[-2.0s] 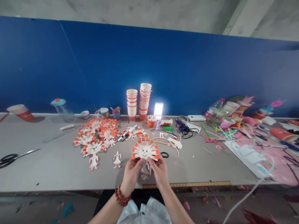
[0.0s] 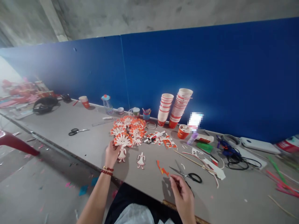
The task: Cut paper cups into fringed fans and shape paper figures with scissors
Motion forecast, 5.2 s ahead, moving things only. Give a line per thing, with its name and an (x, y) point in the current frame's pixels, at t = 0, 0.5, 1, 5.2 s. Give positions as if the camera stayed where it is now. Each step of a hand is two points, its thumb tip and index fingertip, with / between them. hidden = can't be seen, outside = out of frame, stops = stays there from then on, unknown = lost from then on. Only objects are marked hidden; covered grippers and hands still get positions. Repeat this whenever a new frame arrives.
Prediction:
left hand: (121, 145)/(118, 142) (120, 148)/(114, 137) (129, 161)/(129, 150) (162, 101)/(164, 105)

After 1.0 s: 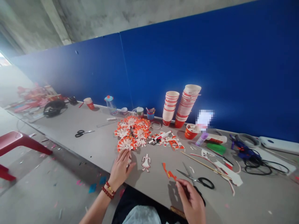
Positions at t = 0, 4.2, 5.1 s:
orange paper cup with yellow print: hidden (170, 109) (178, 189)
left hand: (133, 164)/(133, 152) (165, 100)/(167, 104) (172, 174)/(181, 172)
right hand: (177, 184)/(177, 183) (179, 184)/(175, 186) (185, 193)/(182, 168)

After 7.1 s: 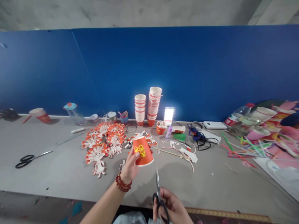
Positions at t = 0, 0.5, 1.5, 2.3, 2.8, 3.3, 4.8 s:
orange paper cup with yellow print: (143, 151) (144, 156) (146, 160) (146, 161) (145, 161) (145, 161) (146, 168)
left hand: (140, 152)/(143, 143) (140, 158)/(145, 147) (147, 165)/(146, 150) (147, 166)/(145, 146) (146, 165)/(143, 145) (145, 166)/(142, 143) (147, 178)/(141, 145)
right hand: (157, 206)/(157, 203) (164, 201)/(155, 197) (165, 200)/(154, 198) (165, 201)/(154, 200) (162, 203)/(153, 202) (157, 202)/(155, 208) (159, 199)/(158, 205)

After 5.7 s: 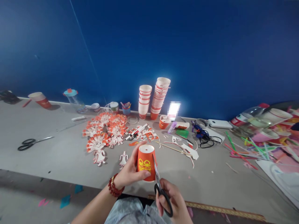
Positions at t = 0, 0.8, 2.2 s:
orange paper cup with yellow print: (147, 163) (144, 159) (156, 154)
black-handled scissors: (159, 185) (166, 189) (176, 166)
left hand: (149, 174)/(144, 141) (146, 172)/(144, 140) (154, 163)/(151, 145)
right hand: (160, 194)/(159, 198) (167, 195)/(167, 205) (166, 168)/(170, 161)

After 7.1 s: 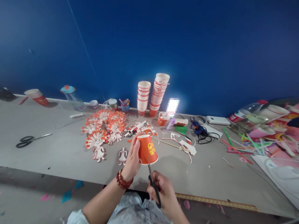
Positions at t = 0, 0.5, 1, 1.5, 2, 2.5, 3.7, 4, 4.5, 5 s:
orange paper cup with yellow print: (147, 149) (147, 150) (149, 153) (149, 155) (149, 156) (148, 156) (155, 158) (155, 159) (155, 159) (154, 162)
black-handled scissors: (152, 179) (152, 180) (153, 178) (153, 176) (154, 176) (155, 178) (182, 165) (172, 168) (173, 159) (183, 164)
left hand: (138, 140)/(142, 133) (137, 141)/(142, 134) (139, 144)/(144, 138) (140, 147)/(144, 139) (141, 149)/(144, 139) (140, 149)/(144, 140) (147, 169)/(147, 147) (149, 165)/(154, 152) (151, 173)/(152, 151) (150, 167)/(151, 152)
right hand: (147, 185)/(153, 188) (148, 186)/(155, 191) (147, 183)/(155, 188) (147, 181)/(155, 188) (148, 181)/(155, 187) (149, 182)/(156, 189) (165, 167)/(169, 162) (165, 169)/(167, 162) (167, 163)/(170, 168) (167, 169)/(172, 166)

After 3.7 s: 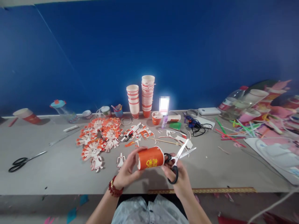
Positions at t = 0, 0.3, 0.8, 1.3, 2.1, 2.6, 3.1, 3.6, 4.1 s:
orange paper cup with yellow print: (150, 158) (151, 159) (151, 159) (150, 162) (138, 153) (142, 157) stops
black-handled scissors: (176, 160) (168, 164) (169, 156) (177, 159) (161, 190) (156, 184) stops
left hand: (143, 170)/(141, 148) (145, 166)/(149, 152) (147, 174)/(147, 152) (147, 167)/(146, 153) (132, 148)/(134, 137) (138, 154)/(137, 139) stops
right hand: (161, 165)/(164, 159) (162, 167)/(162, 160) (164, 161)/(168, 165) (163, 167)/(167, 162) (160, 202)/(162, 204) (156, 194)/(155, 196) (156, 194)/(155, 197) (159, 194)/(156, 197) (157, 195)/(158, 196)

